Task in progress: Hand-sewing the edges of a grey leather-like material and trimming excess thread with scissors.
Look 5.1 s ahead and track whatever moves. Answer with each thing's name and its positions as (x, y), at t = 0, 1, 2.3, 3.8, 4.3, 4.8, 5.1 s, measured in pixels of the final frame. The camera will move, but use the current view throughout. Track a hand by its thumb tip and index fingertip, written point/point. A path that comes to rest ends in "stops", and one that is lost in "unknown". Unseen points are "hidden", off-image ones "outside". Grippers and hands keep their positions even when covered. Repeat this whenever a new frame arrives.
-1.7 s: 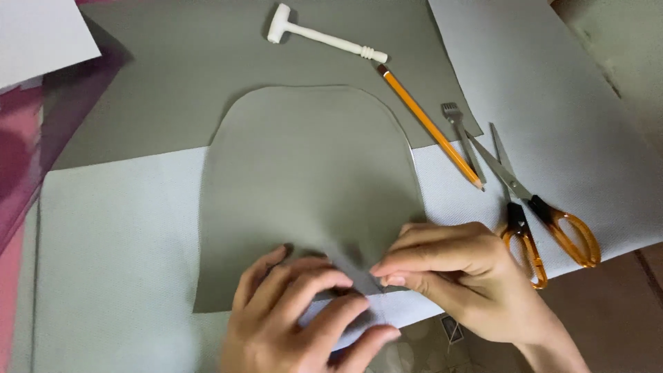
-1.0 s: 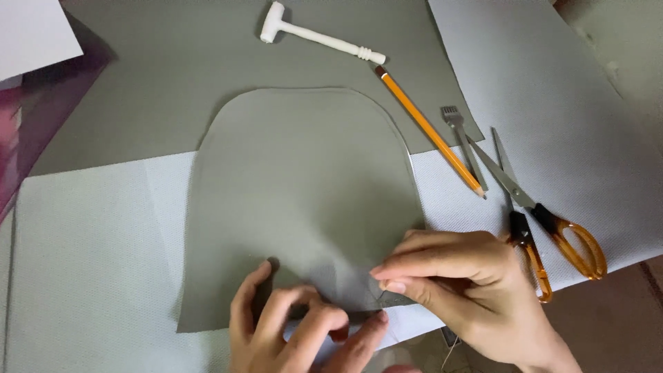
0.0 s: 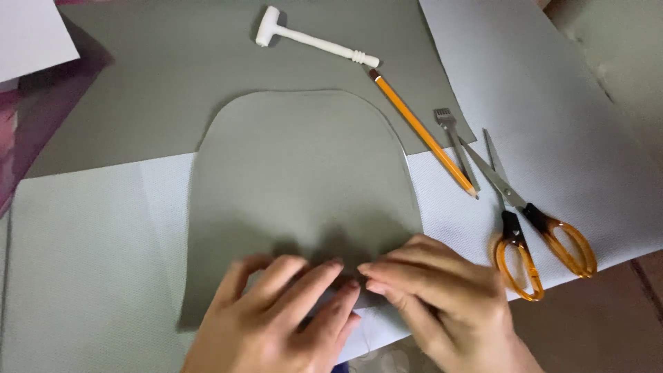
grey rounded leather piece: (302, 205) (320, 189) (336, 209) (296, 265) (299, 256) (297, 264) (297, 261)
left hand: (347, 304)/(347, 287) (337, 275)/(340, 290) (352, 300)/(354, 296) outside outside outside outside
right hand: (378, 284)/(367, 265) (413, 280)/(390, 278) (386, 337)/(379, 282) outside/(325, 349) outside outside outside

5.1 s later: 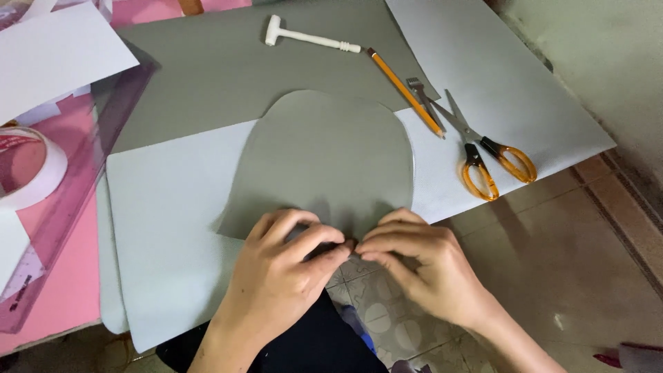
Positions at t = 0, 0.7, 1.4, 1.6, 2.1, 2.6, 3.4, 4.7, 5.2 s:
grey rounded leather piece: (325, 171) (325, 171) (324, 172) (324, 171) (322, 169) (320, 170) (310, 161) (316, 160) (318, 143)
sewing needle with thread: (358, 250) (357, 250) (356, 257) (355, 252) (356, 239) (356, 235) (346, 223) stops
left hand: (341, 245)/(343, 251) (341, 246)/(346, 251) (340, 247)/(342, 253) (341, 244)/(344, 250) (345, 240)/(348, 250) (346, 239)/(344, 248) (334, 222)/(340, 226) (342, 226)/(342, 230) (329, 219)/(316, 220)
right hand: (363, 259)/(355, 250) (375, 247)/(367, 251) (375, 259)/(365, 256) (374, 248)/(365, 249) (363, 225)/(354, 215) (365, 216)/(358, 218) (361, 231)/(347, 212) (365, 227)/(347, 221) (357, 222)/(350, 211)

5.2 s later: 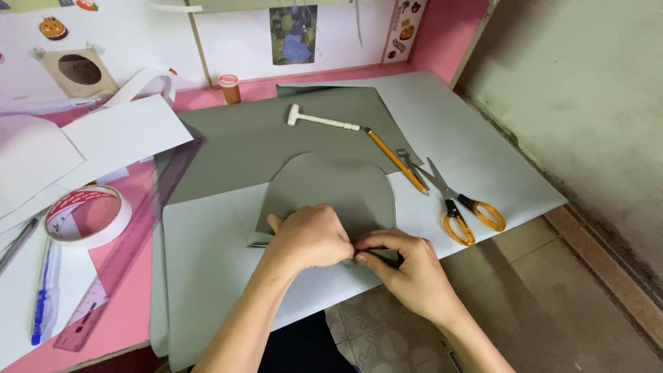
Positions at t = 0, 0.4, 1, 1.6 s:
grey rounded leather piece: (329, 197) (330, 196) (318, 211) (314, 208)
left hand: (338, 255)/(329, 254) (346, 256)/(331, 241) (345, 262)/(346, 261) (338, 258)/(347, 253)
right hand: (359, 257)/(353, 248) (361, 253)/(356, 249) (362, 251)/(354, 253) (359, 259)/(339, 257)

